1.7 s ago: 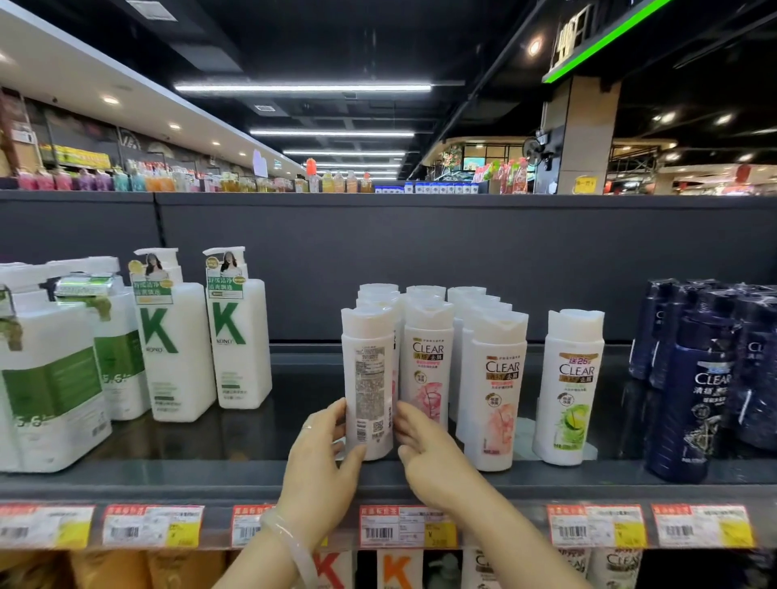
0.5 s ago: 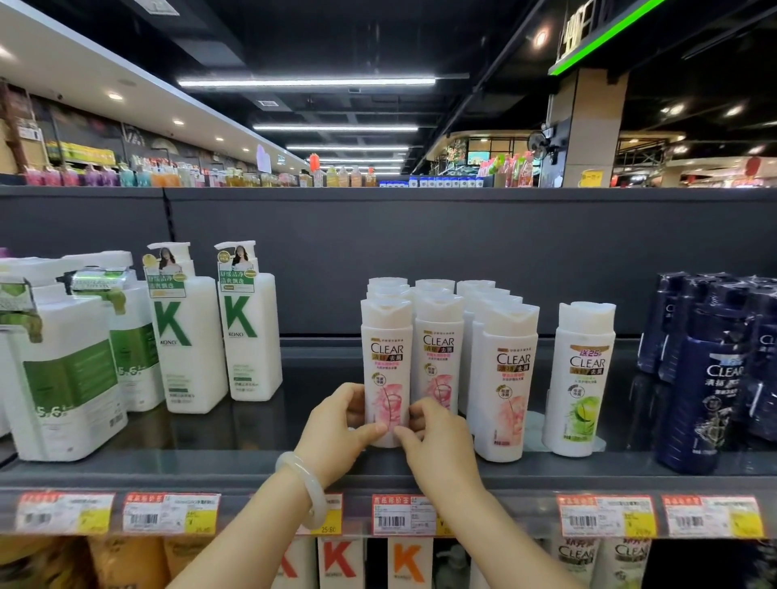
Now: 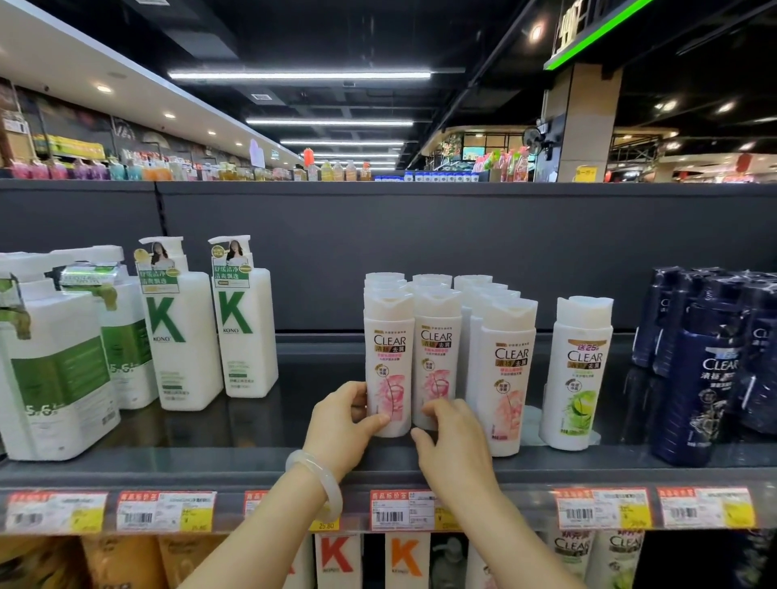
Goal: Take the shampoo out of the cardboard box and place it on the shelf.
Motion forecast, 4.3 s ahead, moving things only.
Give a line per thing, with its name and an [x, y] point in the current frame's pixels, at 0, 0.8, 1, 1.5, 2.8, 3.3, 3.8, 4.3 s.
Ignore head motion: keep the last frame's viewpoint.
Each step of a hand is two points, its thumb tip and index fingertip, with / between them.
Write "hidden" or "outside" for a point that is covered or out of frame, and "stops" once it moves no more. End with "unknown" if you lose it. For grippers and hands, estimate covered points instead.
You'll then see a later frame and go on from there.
left hand: [387, 410]/[381, 383] [374, 414]/[352, 371] [338, 459]/[318, 402] outside outside outside outside outside
right hand: [414, 417]/[419, 393] [407, 425]/[409, 403] [369, 450]/[380, 411] outside outside outside outside outside

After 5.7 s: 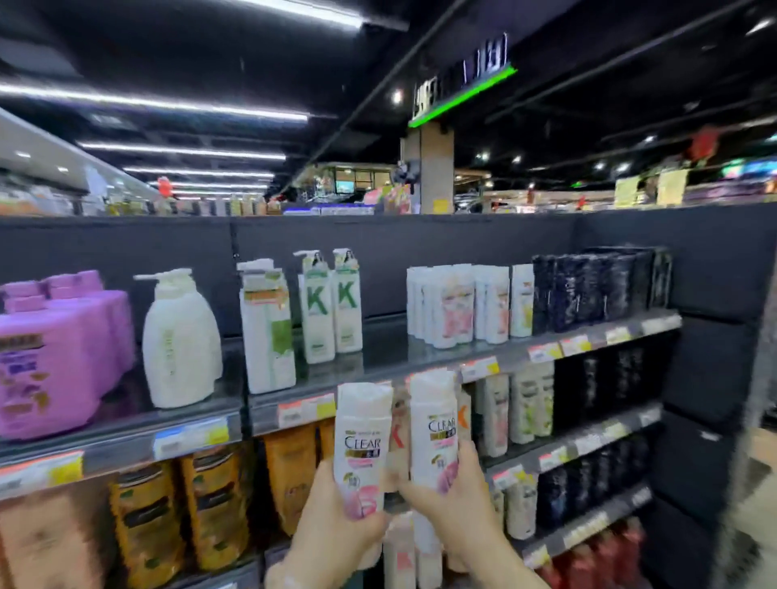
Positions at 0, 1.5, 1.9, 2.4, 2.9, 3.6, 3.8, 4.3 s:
white and pink Clear shampoo bottle: [362, 468] [437, 324] [434, 325] [432, 322] [442, 319] stops
white and pink Clear shampoo bottle: [435, 455] [474, 314] stops
left hand: [386, 521]/[362, 464] [461, 336]/[440, 320] [462, 335]/[438, 322] [460, 336]/[437, 318] [462, 334]/[447, 318] stops
right hand: [398, 489]/[425, 445] [455, 325]/[474, 308] [456, 327]/[470, 309] [457, 330]/[475, 307] [464, 337]/[476, 321] [466, 336]/[476, 320] [465, 336]/[475, 320] [471, 337]/[484, 314]

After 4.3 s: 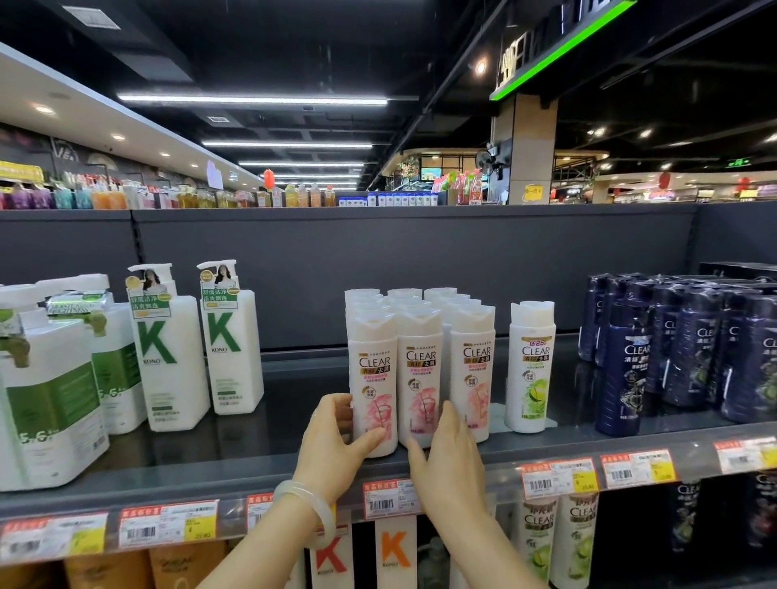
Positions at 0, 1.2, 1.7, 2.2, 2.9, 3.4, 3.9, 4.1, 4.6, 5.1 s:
left hand: [385, 430]/[363, 397] outside unknown
right hand: [410, 426]/[449, 383] outside outside outside outside outside outside outside outside outside

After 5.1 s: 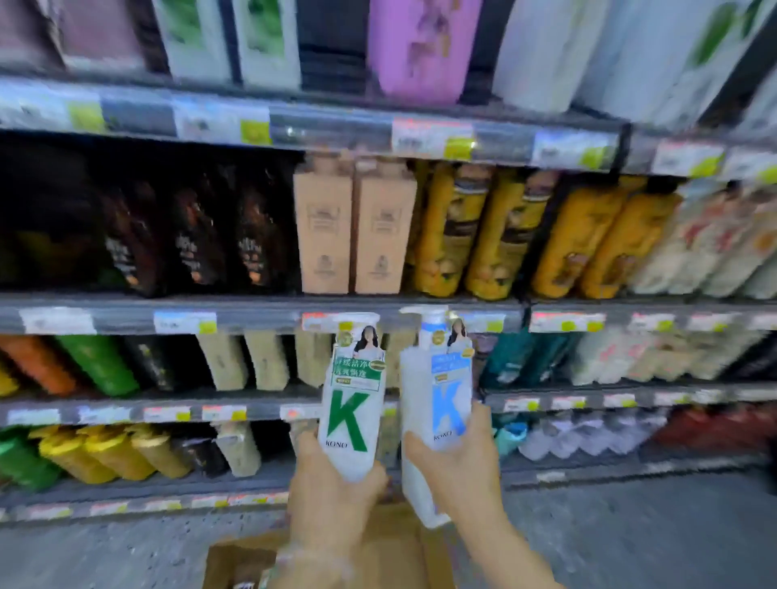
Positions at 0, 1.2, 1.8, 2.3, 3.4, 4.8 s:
white KONO pump bottle with green K: [350, 419] outside outside outside [770, 40] outside
white KONO pump bottle with blue K: [437, 415] outside outside outside outside outside
left hand: [376, 465]/[333, 445] outside outside outside [738, 88]/[708, 70] [730, 109]/[689, 81]
right hand: [407, 433]/[445, 420] outside outside [770, 74]/outside [757, 123]/outside [767, 120]/outside

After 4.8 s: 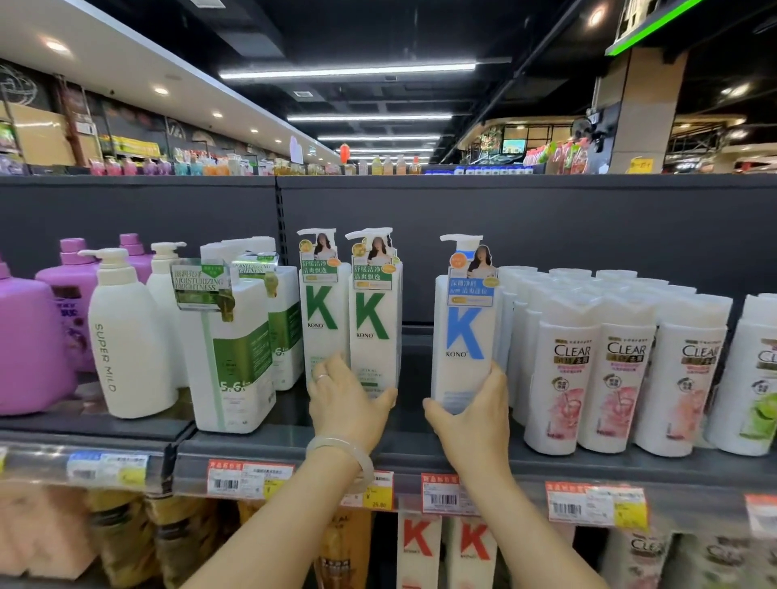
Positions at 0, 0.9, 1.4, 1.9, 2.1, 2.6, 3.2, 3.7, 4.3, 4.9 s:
left hand: [392, 382]/[336, 354] [262, 522]/[222, 476] unknown
right hand: [421, 401]/[475, 356] [295, 485]/[337, 417] outside outside outside outside outside outside outside outside

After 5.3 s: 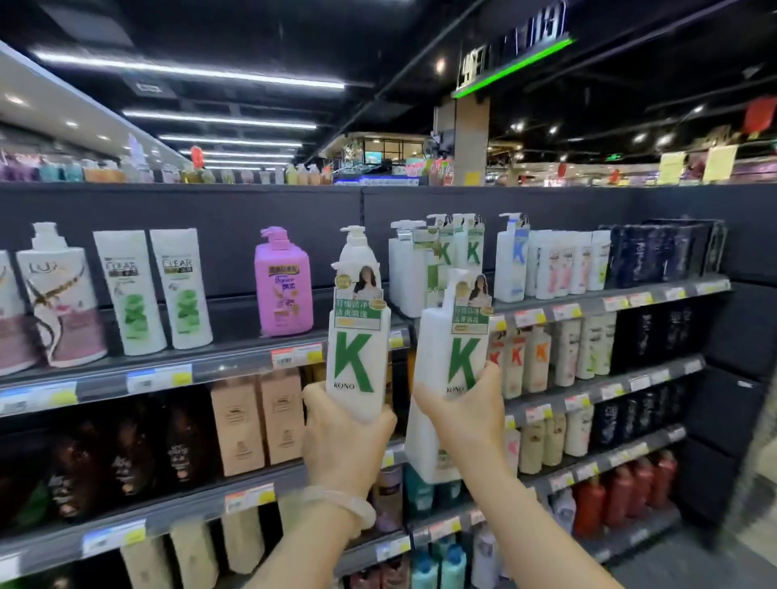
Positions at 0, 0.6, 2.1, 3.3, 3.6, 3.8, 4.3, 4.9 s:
white KONO pump bottle with green K: [358, 370] [481, 320] [461, 263] [448, 268] [448, 268] [449, 267] stops
white KONO pump bottle with green K: [449, 374] [567, 324] [487, 262] stops
left hand: [385, 407]/[339, 393] [506, 342]/[475, 337] [479, 277]/[461, 269] [467, 283]/[444, 275] [468, 286]/[441, 275] [470, 285]/[438, 273] [501, 295]/[468, 280] [511, 298]/[489, 277]
right hand: [417, 385]/[456, 368] [541, 338]/[566, 320] [473, 289]/[485, 267] [466, 293]/[479, 268] [465, 292]/[480, 267] [473, 291]/[488, 265] [498, 292]/[514, 279] [509, 293]/[523, 274]

